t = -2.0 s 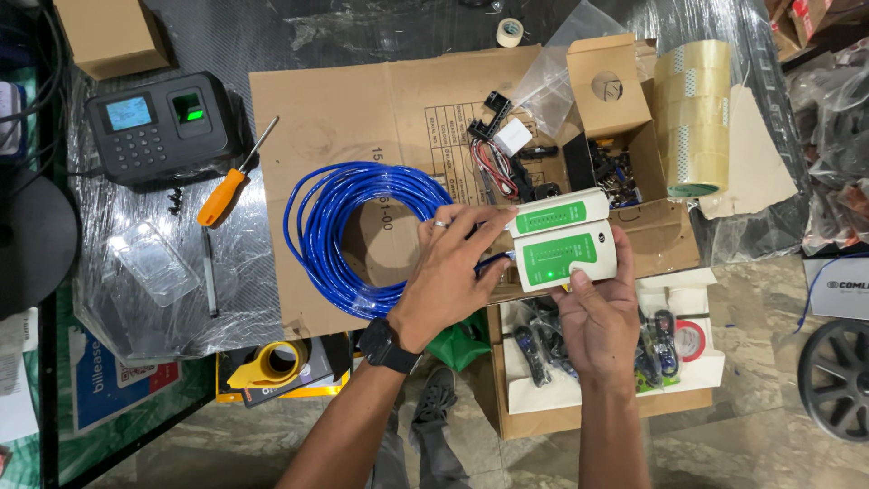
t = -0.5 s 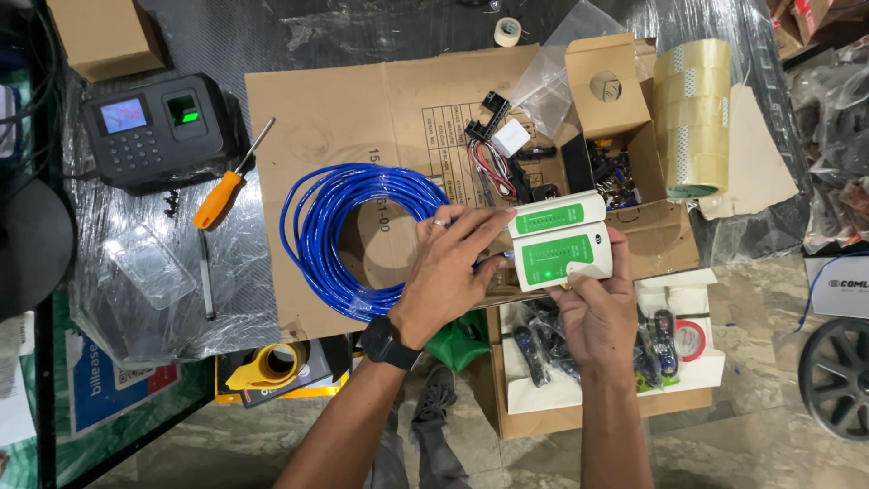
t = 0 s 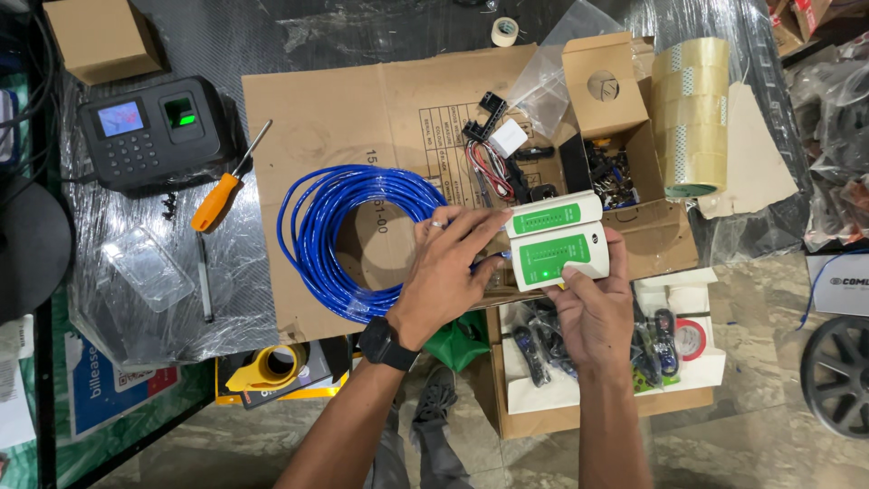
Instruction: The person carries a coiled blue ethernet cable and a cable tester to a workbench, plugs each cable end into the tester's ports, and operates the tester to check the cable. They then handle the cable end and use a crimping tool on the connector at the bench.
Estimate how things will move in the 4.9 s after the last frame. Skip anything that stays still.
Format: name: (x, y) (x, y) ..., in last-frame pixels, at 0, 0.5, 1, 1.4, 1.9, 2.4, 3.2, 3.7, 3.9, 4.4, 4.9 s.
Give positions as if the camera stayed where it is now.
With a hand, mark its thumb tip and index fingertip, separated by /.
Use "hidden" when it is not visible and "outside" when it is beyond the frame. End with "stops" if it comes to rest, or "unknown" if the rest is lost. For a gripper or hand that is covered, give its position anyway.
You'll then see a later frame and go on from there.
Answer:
coiled blue ethernet cable: (363, 242) (363, 242) (365, 243) (364, 241) (352, 241) (345, 248) (344, 250) (346, 251) (347, 250) (348, 248) (364, 238)
white and green cable tester: (557, 240) (556, 241) (555, 230) (561, 229) (556, 216) (545, 220) stops
left hand: (497, 267)/(510, 213) (494, 267)/(502, 218) (503, 243)/(500, 243) (484, 251)/(486, 247) (440, 320)/(454, 312) (436, 332)/(446, 321) (415, 351)/(452, 334) (421, 354)/(454, 338) (418, 358)/(454, 342) (442, 344)/(452, 333) (492, 216)/(496, 199)
right hand: (567, 270)/(596, 228) (568, 269)/(595, 228) (572, 258)/(599, 215) (576, 257)/(603, 218) (561, 244)/(575, 218) (485, 333)/(498, 289) (444, 361)/(456, 342) (444, 364)/(459, 344) (442, 364)/(459, 341) (456, 353)/(468, 331) (524, 279)/(528, 258)

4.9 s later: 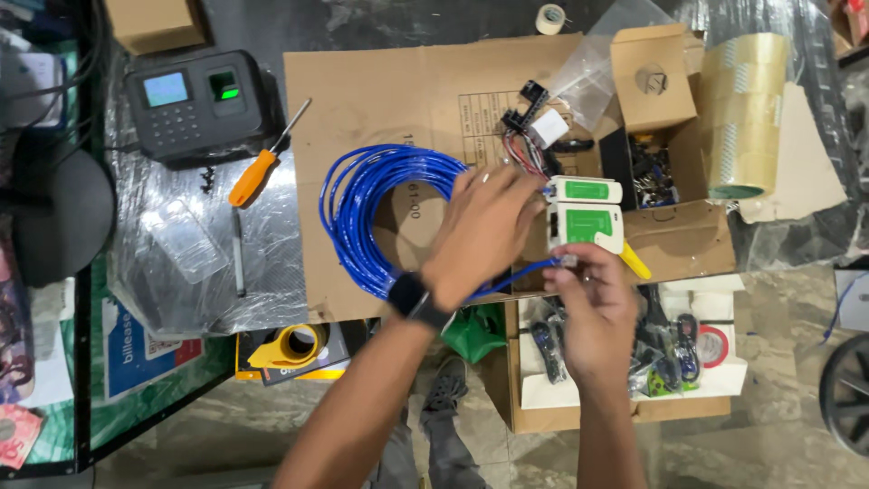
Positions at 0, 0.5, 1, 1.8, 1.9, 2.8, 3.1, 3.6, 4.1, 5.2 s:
coiled blue ethernet cable: (401, 221) (402, 224) (407, 225) (387, 220) (387, 219) (385, 211) (400, 216) (406, 227) (409, 236) (417, 240)
white and green cable tester: (585, 215) (585, 215) (585, 215) (585, 215) (585, 215) (585, 215) (585, 215) (585, 215) (598, 215) (658, 165)
yellow-handled crimping tool: (626, 254) (626, 254) (626, 254) (626, 254) (626, 254) (626, 254) (626, 254) (626, 254) hidden (587, 224)
left hand: (535, 206)/(540, 188) (551, 192)/(543, 189) (522, 222)/(520, 205) (432, 235)/(447, 218) (433, 240)/(449, 217) (443, 234)/(450, 205) (455, 234)/(450, 192) (547, 334)/(554, 304) (490, 251)/(505, 223) (430, 243)/(430, 223)
right hand: (560, 272)/(567, 251) (547, 263)/(562, 227) (546, 251)/(556, 216) (451, 241)/(453, 216) (452, 243)/(455, 219) (454, 235)/(456, 209) (501, 222)/(500, 198) (551, 230)/(552, 221) (582, 233)/(607, 212) (573, 275)/(624, 216)

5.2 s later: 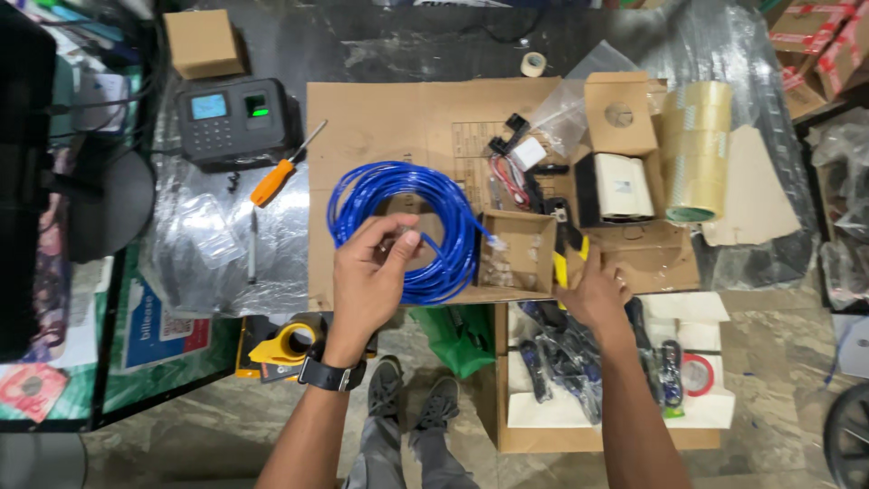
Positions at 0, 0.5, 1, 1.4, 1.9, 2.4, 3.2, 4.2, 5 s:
coiled blue ethernet cable: (403, 231) (394, 232) (379, 219) (382, 220) (381, 219) (385, 217) (390, 226) stops
yellow-handled crimping tool: (566, 242) (592, 254) (436, 242) (418, 241) (413, 237) (428, 240) (519, 277) (515, 279) (500, 277)
left hand: (414, 233)/(415, 218) (382, 245)/(387, 229) (371, 257)/(375, 240) (373, 255)/(377, 247) (378, 251)/(380, 242) (370, 238)/(375, 232) (463, 311)/(478, 282) (467, 289)/(482, 279) (472, 284)/(478, 278)
right hand: (552, 287)/(598, 234) (579, 291)/(582, 256) (397, 280)/(394, 262) (386, 286)/(388, 254) (379, 275)/(399, 238) (402, 265)/(411, 259) (517, 311)/(499, 260) (496, 348)/(488, 305) (486, 347)/(475, 303)

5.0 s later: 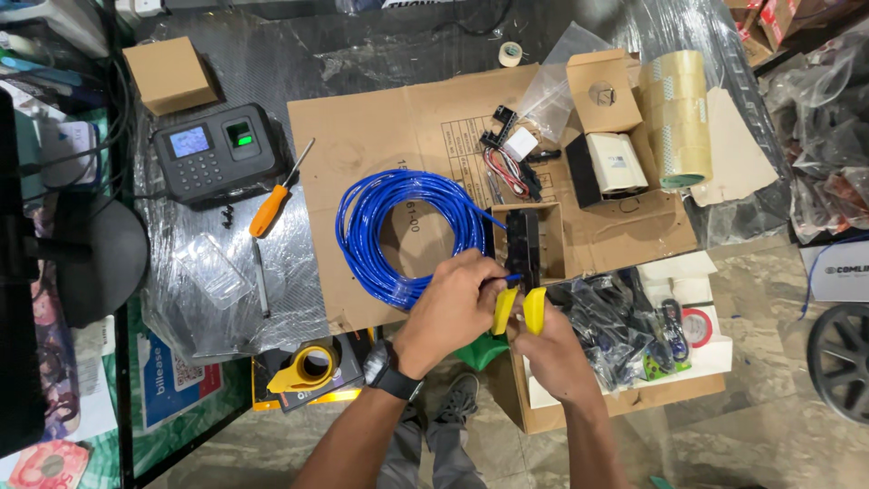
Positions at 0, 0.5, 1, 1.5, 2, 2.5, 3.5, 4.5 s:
yellow-handled crimping tool: (521, 272) (503, 275) (490, 271) (483, 266) (471, 272) (469, 291) (599, 193) (583, 215)
left hand: (499, 284)/(504, 277) (485, 281)/(489, 274) (478, 280)/(478, 276) (471, 279)/(470, 275) (448, 287)/(464, 274) (438, 301)/(454, 282) (488, 250)/(490, 247) (498, 258)/(496, 254)
right hand: (517, 341)/(499, 301) (504, 336)/(523, 270) (497, 331)/(518, 271) (479, 303)/(500, 268) (492, 308)/(501, 252) (498, 307)/(494, 255) (603, 211)/(615, 207) (580, 220)/(598, 201)

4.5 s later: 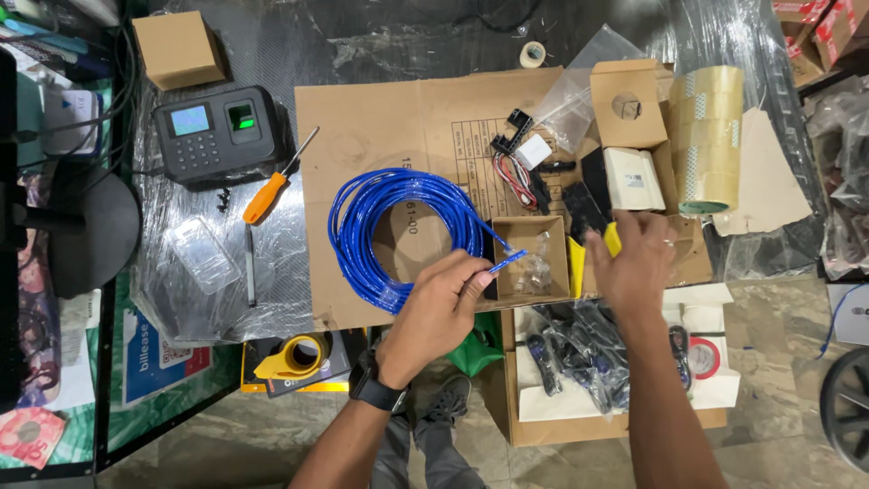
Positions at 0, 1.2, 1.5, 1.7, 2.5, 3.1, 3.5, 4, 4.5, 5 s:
yellow-handled crimping tool: (591, 234) (574, 232) (574, 232) (574, 232) (574, 232) (574, 232) (574, 232) (574, 232) (580, 241) (605, 247)
left hand: (489, 276)/(488, 271) (471, 302)/(470, 303) (492, 291)/(474, 300) (481, 290)/(449, 308) (475, 269)/(475, 281) (468, 264)/(451, 287) (463, 268)/(449, 291) (469, 285)/(484, 292) (496, 287)/(502, 264) (505, 279)/(518, 264)
right hand: (587, 239)/(608, 221) (501, 268)/(488, 273) (490, 254)/(488, 259) (488, 259)/(490, 262) (482, 254)/(487, 249) (469, 261)/(479, 256) (479, 261)/(480, 260) (570, 260)/(578, 243) (581, 279)/(623, 239) (575, 289)/(631, 263)

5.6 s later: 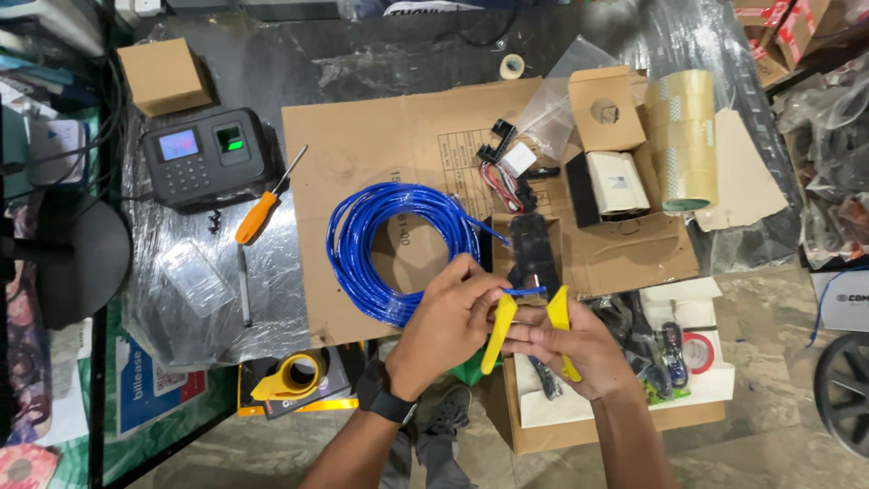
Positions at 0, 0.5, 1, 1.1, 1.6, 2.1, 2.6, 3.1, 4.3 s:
yellow-handled crimping tool: (532, 289) (509, 283) (494, 281) (491, 279) (475, 277) (461, 284) (444, 294) (436, 303) (596, 235)
left hand: (497, 291)/(507, 283) (492, 294)/(496, 285) (484, 291)/(484, 287) (482, 291)/(480, 286) (473, 289)/(471, 284) (457, 302)/(470, 292) (449, 307)/(459, 292) (436, 313)/(452, 302) (482, 277)/(484, 275)
right hand: (535, 329)/(513, 296) (526, 355)/(509, 308) (512, 353)/(494, 317) (509, 351)/(493, 317) (478, 338)/(475, 324) (475, 321)/(492, 287) (486, 324)/(489, 275) (487, 334)/(495, 271) (600, 260)/(612, 256)

